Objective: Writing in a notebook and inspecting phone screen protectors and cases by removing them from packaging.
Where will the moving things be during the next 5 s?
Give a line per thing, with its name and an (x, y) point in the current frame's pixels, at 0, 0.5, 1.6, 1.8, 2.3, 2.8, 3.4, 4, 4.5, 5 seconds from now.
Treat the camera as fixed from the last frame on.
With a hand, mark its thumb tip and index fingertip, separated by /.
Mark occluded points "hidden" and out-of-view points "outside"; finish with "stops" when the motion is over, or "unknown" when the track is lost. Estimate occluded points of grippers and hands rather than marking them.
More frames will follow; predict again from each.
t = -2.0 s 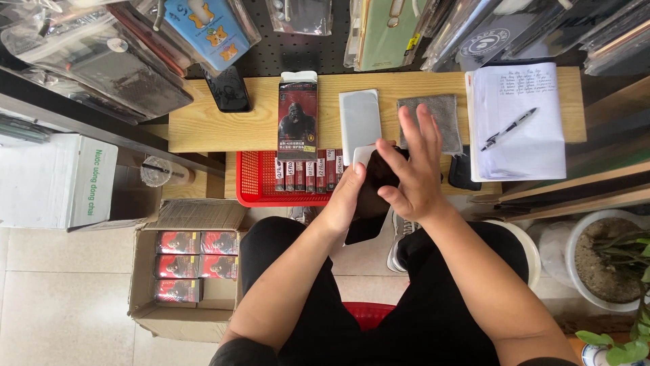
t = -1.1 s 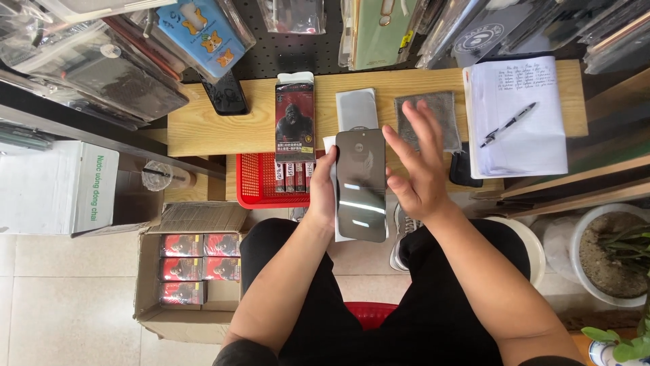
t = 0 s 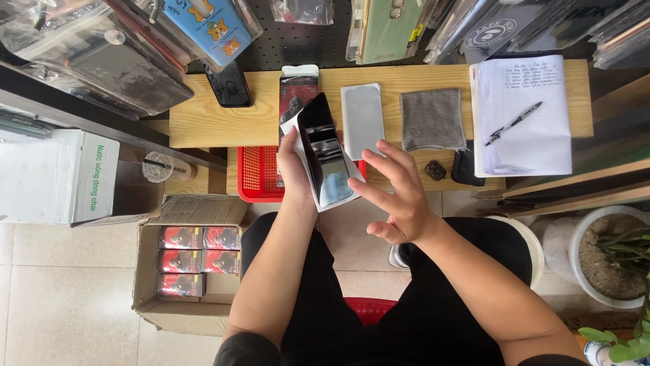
black glass screen protector: (325, 150) (313, 145) (319, 145) (322, 146) (360, 186) (375, 187) (373, 167) (418, 166) (413, 162) (406, 164)
white protective sleeve: (307, 163) (327, 191) (330, 187) (320, 177) (346, 186) (359, 187) (361, 162) (348, 167) (358, 174) (361, 153)
left hand: (310, 127)/(319, 116) (274, 127)/(297, 101) (273, 125)/(292, 100) (277, 119)/(315, 102) (348, 143)/(352, 111) (394, 181)/(383, 128) (397, 178)/(364, 115) (354, 147)/(351, 121) (371, 149)/(382, 131) (373, 148)/(373, 127)
right hand: (369, 236)/(348, 183) (377, 227)/(356, 178) (367, 224)/(353, 180) (360, 237)/(345, 195) (375, 209)/(351, 176) (403, 170)/(382, 133) (379, 155)/(372, 124) (467, 134)/(390, 138) (458, 131)/(387, 142) (443, 131)/(379, 139)

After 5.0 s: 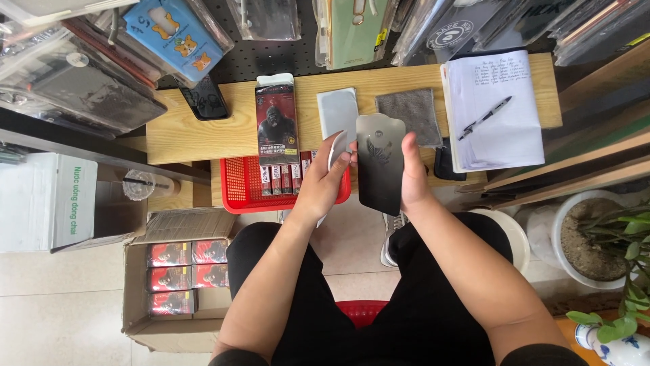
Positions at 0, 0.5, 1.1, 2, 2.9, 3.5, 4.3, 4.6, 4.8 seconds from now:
black glass screen protector: (380, 165) (379, 163) (379, 165) (331, 161) (329, 166) (332, 161) (372, 162) (399, 153) (403, 161)
white protective sleeve: (336, 158) (335, 152) (324, 148) (305, 181) (301, 185) (305, 181) (343, 153) stops
left hand: (347, 151)/(347, 131) (349, 149)/(347, 129) (342, 150)/(329, 127) (293, 149)/(351, 138) (294, 152)/(351, 148) (302, 143)/(350, 137) (348, 152)/(359, 130) (337, 151)/(335, 157) (344, 155)/(341, 159)
right hand: (412, 131)/(352, 142) (412, 125)/(355, 136) (411, 136)/(358, 135) (383, 130)/(377, 132) (375, 154)/(375, 169) (357, 154)/(363, 164) (383, 139)/(381, 103) (424, 126)/(406, 92) (430, 140)/(408, 97)

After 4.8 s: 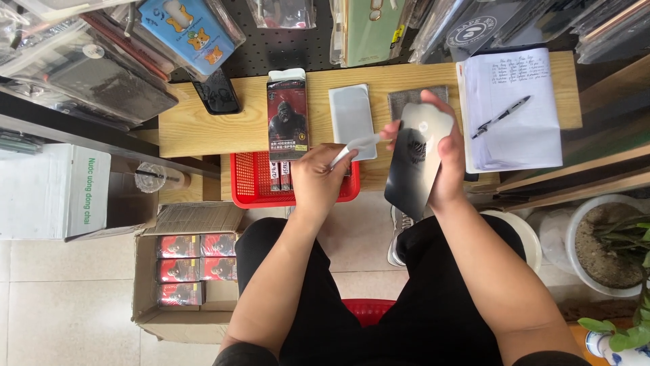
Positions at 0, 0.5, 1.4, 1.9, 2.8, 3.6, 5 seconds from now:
black glass screen protector: (417, 161) (434, 136) hidden hidden hidden hidden hidden
white protective sleeve: (353, 149) (374, 159) (366, 178) (330, 172) (394, 179) (351, 194) (275, 125)
white protective sleeve: (351, 113) (351, 113) (351, 113) (351, 113) (351, 113) (351, 113) (349, 130)
left hand: (356, 153)/(353, 157) (355, 161)/(360, 157) (364, 154)/(361, 157) (318, 133)/(327, 146) (382, 163)/(365, 174) (345, 145)/(352, 163) (277, 136)/(274, 115)
right hand: (446, 140)/(425, 95) (490, 111)/(474, 80) (364, 158)/(366, 134) (339, 206)/(339, 202) (398, 128)/(392, 151) (378, 139)/(377, 144) (350, 159)/(357, 158)

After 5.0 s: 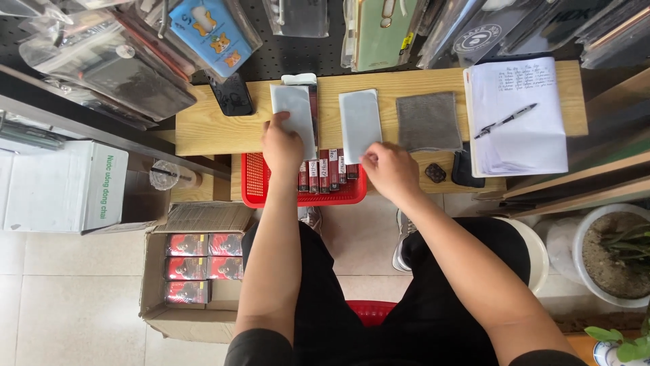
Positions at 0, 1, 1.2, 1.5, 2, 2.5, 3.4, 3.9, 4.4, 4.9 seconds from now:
white protective sleeve: (294, 118) (308, 110) stops
white protective sleeve: (361, 126) (364, 124) (367, 121) (397, 109) (391, 119) (337, 151) (333, 153) (395, 204) (409, 216) (400, 216)
black glass screen protector: hidden hidden hidden hidden hidden hidden (320, 91) (401, 144) (446, 128) (441, 133)
left hand: (289, 137)/(287, 117) (319, 137)/(295, 114) (330, 132)/(323, 113) (367, 175)/(360, 139) (352, 155)/(351, 127) (301, 125)/(372, 129) (291, 119)/(366, 130) (374, 160)/(430, 185) (390, 169)/(446, 197) (387, 161)/(435, 178)
right hand: (359, 159)/(365, 159) (364, 150)/(387, 138) (371, 139)/(383, 145) (407, 125)/(402, 134) (407, 136)/(395, 146) (347, 182)/(349, 195) (359, 193)/(360, 196) (433, 141)/(381, 122) (506, 86)/(462, 73) (499, 90)/(456, 78)

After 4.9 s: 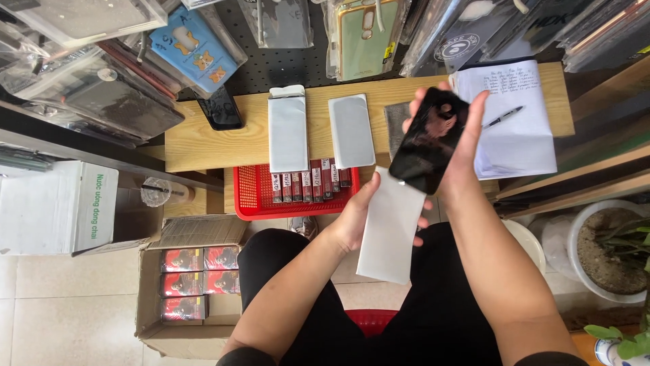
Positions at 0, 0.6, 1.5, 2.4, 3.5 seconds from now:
white protective sleeve: (391, 227) (354, 257) (337, 229) (307, 218) (303, 220)
black glass screen protector: (430, 140) (379, 202) (355, 183) (313, 165) (312, 162)
left hand: (377, 170)/(426, 185) (354, 162)/(403, 169) (329, 149)/(368, 147) (275, 135)/(327, 122) (277, 132)/(320, 116)
right hand: (484, 96)/(440, 86) (413, 135)/(370, 123) (370, 181)/(362, 126) (332, 244)/(308, 207) (323, 254)/(298, 220)

